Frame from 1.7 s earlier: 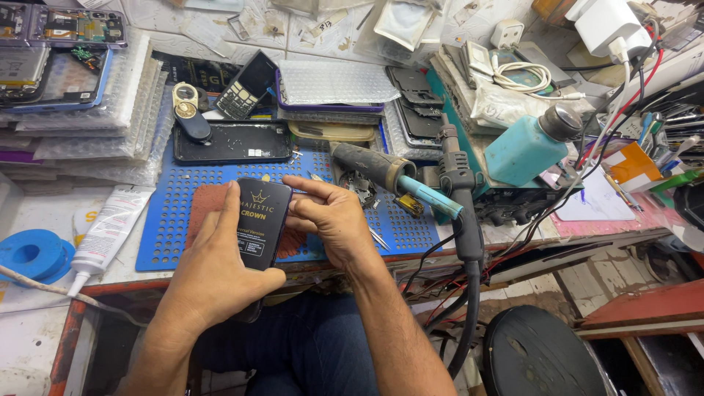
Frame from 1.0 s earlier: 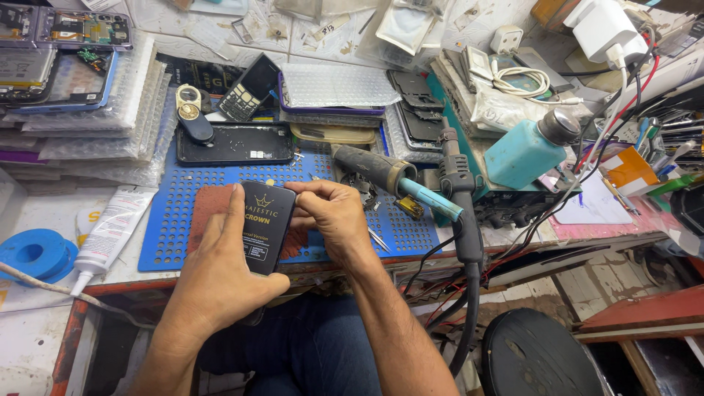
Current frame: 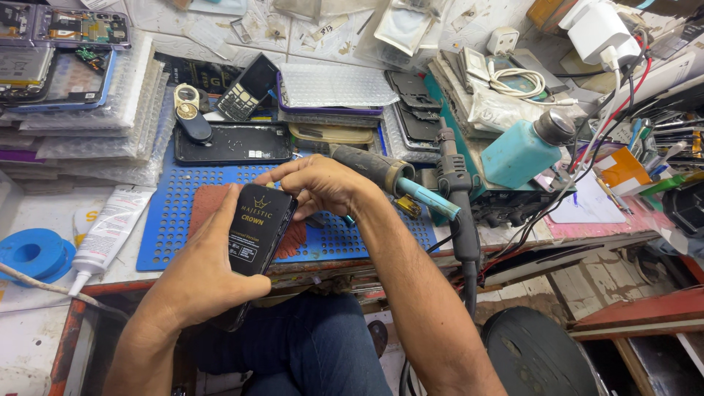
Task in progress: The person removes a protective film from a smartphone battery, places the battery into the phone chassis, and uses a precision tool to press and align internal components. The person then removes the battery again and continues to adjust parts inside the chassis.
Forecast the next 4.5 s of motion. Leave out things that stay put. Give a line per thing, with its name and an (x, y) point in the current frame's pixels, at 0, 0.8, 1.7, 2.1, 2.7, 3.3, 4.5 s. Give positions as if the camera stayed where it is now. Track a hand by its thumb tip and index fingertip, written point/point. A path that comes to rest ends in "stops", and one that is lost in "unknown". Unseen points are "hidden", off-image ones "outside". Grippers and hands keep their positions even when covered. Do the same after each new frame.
phone display assembly with battery and circuit board: (251, 247) (240, 206) (231, 200) (218, 196) (199, 192) (235, 156) (235, 153)
dark phone chassis with silver plate: (256, 254) (248, 211) (251, 217) (258, 210) (277, 207) (297, 240) (221, 242)
left hand: (262, 280)/(230, 184) (252, 214)/(251, 174) (238, 203)/(249, 172) (199, 185)/(240, 179) (178, 205)/(215, 175) (238, 165)/(240, 151) (259, 281)/(243, 220)
right hand: (280, 189)/(259, 184) (279, 141)/(267, 147) (287, 156)/(281, 155) (285, 173)/(291, 156) (308, 174)/(310, 155) (337, 219)/(349, 198) (314, 229)/(314, 212)

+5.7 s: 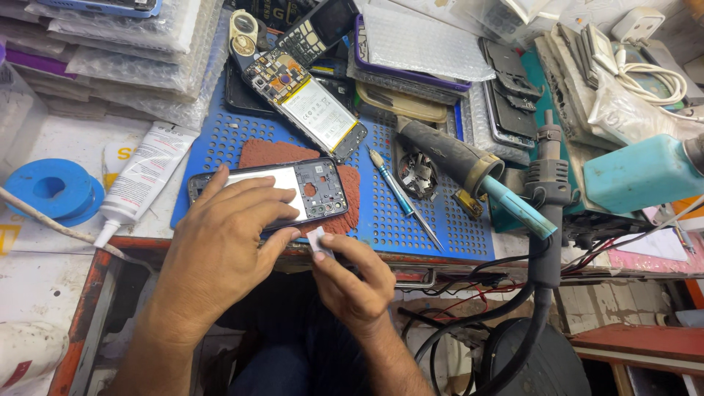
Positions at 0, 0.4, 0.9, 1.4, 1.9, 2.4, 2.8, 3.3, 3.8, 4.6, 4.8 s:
small flat metal blade: (318, 241) (335, 238) (315, 231) (314, 229) (329, 232) (334, 234) (336, 234) (363, 215) (372, 234) (365, 245) (363, 246)
left hand: (296, 233)/(291, 208) (297, 231)/(292, 205) (297, 230)/(292, 209) (297, 231)/(294, 208) (300, 238)/(307, 211) (295, 233)/(295, 198) (300, 216)/(294, 212) (320, 206)/(310, 193) (364, 259)/(373, 226) (354, 259)/(357, 251) (356, 263)/(356, 252)
right hand: (312, 253)/(319, 253) (332, 240)/(345, 231) (313, 240)/(314, 238) (311, 240)/(312, 235) (328, 238)/(334, 238) (332, 237)/(340, 239) (334, 237)/(344, 237) (362, 227)/(358, 219) (387, 238)/(374, 238) (373, 251)/(367, 249) (372, 254)/(366, 248)

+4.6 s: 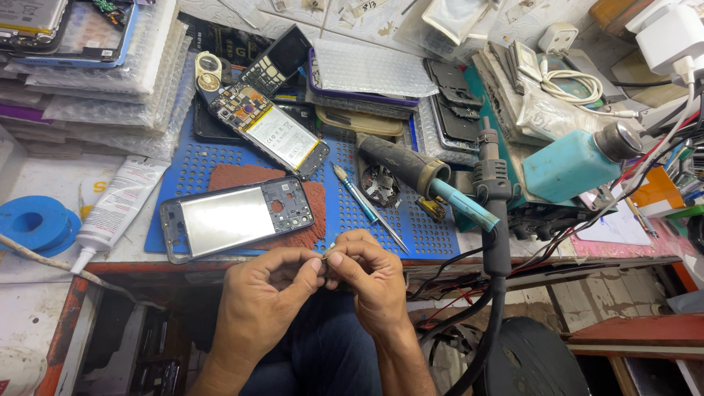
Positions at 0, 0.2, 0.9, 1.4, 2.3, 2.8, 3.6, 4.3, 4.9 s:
small flat metal blade: (329, 252) (327, 253) (326, 255) hidden hidden (334, 227) stops
left hand: (317, 264)/(320, 258) (318, 267)/(318, 258) (322, 271)/(315, 259) (316, 267)/(310, 255) (327, 264)/(320, 252) (331, 268)/(328, 249) (329, 264)/(323, 244) (331, 266)/(326, 246) (329, 268)/(327, 252)
right hand: (337, 257)/(332, 256) (335, 260)/(330, 255) (332, 263)/(326, 257) (335, 236)/(337, 232) (355, 232)/(353, 220) (342, 228)/(340, 220) (336, 228)/(331, 217) stops

